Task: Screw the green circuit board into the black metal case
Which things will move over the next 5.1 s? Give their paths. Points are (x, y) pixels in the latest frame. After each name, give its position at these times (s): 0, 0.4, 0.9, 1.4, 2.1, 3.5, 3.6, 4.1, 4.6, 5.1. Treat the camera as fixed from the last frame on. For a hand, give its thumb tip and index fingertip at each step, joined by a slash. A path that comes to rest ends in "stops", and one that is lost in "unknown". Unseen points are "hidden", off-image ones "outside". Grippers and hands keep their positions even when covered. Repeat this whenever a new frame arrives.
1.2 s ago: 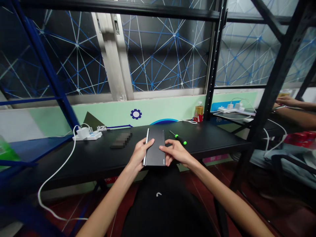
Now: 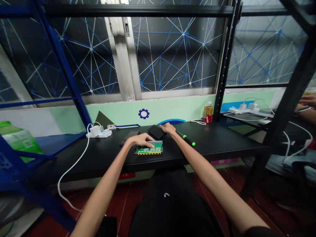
green circuit board in metal case base: (149, 148) (153, 147) (159, 147) stops
green and black screwdriver: (187, 138) (186, 140) (190, 127) (167, 119) (164, 125) (164, 122) stops
left hand: (154, 149)/(157, 145) (155, 153)/(159, 140) (162, 153)/(162, 144) (159, 153)/(161, 149) stops
right hand: (160, 125)/(162, 130) (176, 127)/(179, 128) (189, 127)/(192, 129) (170, 112)/(173, 114) (171, 116)/(177, 120) (169, 117)/(166, 115) (170, 117)/(167, 115) (166, 115)/(167, 116) (161, 115)/(164, 115) (164, 119)/(163, 115)

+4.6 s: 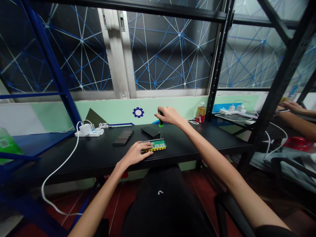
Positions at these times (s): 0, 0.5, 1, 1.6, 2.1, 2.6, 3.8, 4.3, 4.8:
right hand: (156, 115)/(159, 115) (159, 118)/(158, 114) (160, 117)/(159, 114) stops

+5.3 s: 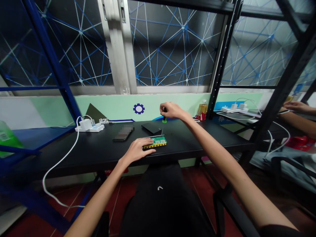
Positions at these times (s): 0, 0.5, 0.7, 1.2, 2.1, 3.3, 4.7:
right hand: (162, 114)/(162, 113) (164, 115)/(162, 113) (164, 114)/(162, 114) (162, 114)/(161, 113) (162, 114)/(160, 111) (161, 115)/(160, 110) (158, 113)/(156, 107)

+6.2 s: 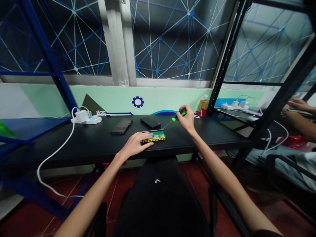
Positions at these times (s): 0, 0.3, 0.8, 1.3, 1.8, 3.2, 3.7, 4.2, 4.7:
green and black screwdriver: (178, 117) (179, 122) (172, 123) (172, 121) (203, 113) (168, 116) stops
left hand: (153, 143)/(154, 137) (154, 145)/(155, 138) (150, 133)/(149, 132) (146, 131)/(147, 133) (175, 128)/(176, 128) (149, 141)/(150, 137) stops
right hand: (179, 112)/(180, 110) (180, 116)/(183, 116) (174, 117)/(178, 118) (174, 115)/(178, 116) (208, 106)/(211, 109) (164, 112)/(169, 106) (163, 113)/(167, 106) stops

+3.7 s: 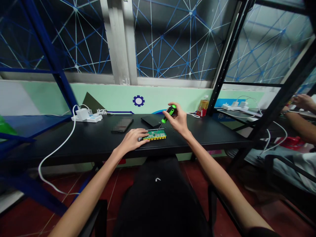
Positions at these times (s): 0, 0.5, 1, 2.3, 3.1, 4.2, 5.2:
green and black screwdriver: (167, 116) (168, 116) (167, 116) (168, 116) (160, 113) stops
right hand: (164, 112)/(168, 105) (164, 112)/(168, 105) (164, 112)/(167, 106) (164, 111)/(167, 105) (157, 110)/(158, 109) (158, 110)/(157, 110) (160, 111)/(160, 110)

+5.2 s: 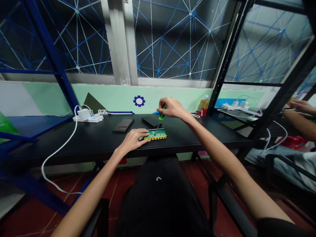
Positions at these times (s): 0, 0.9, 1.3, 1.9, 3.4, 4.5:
green and black screwdriver: (162, 114) (159, 114) (161, 114) (161, 115) (159, 113) (171, 118)
right hand: (161, 111)/(160, 110) (156, 110)/(154, 107) (158, 111)/(158, 112) (160, 111)/(157, 111) (157, 114)/(155, 109) (172, 117)/(170, 112)

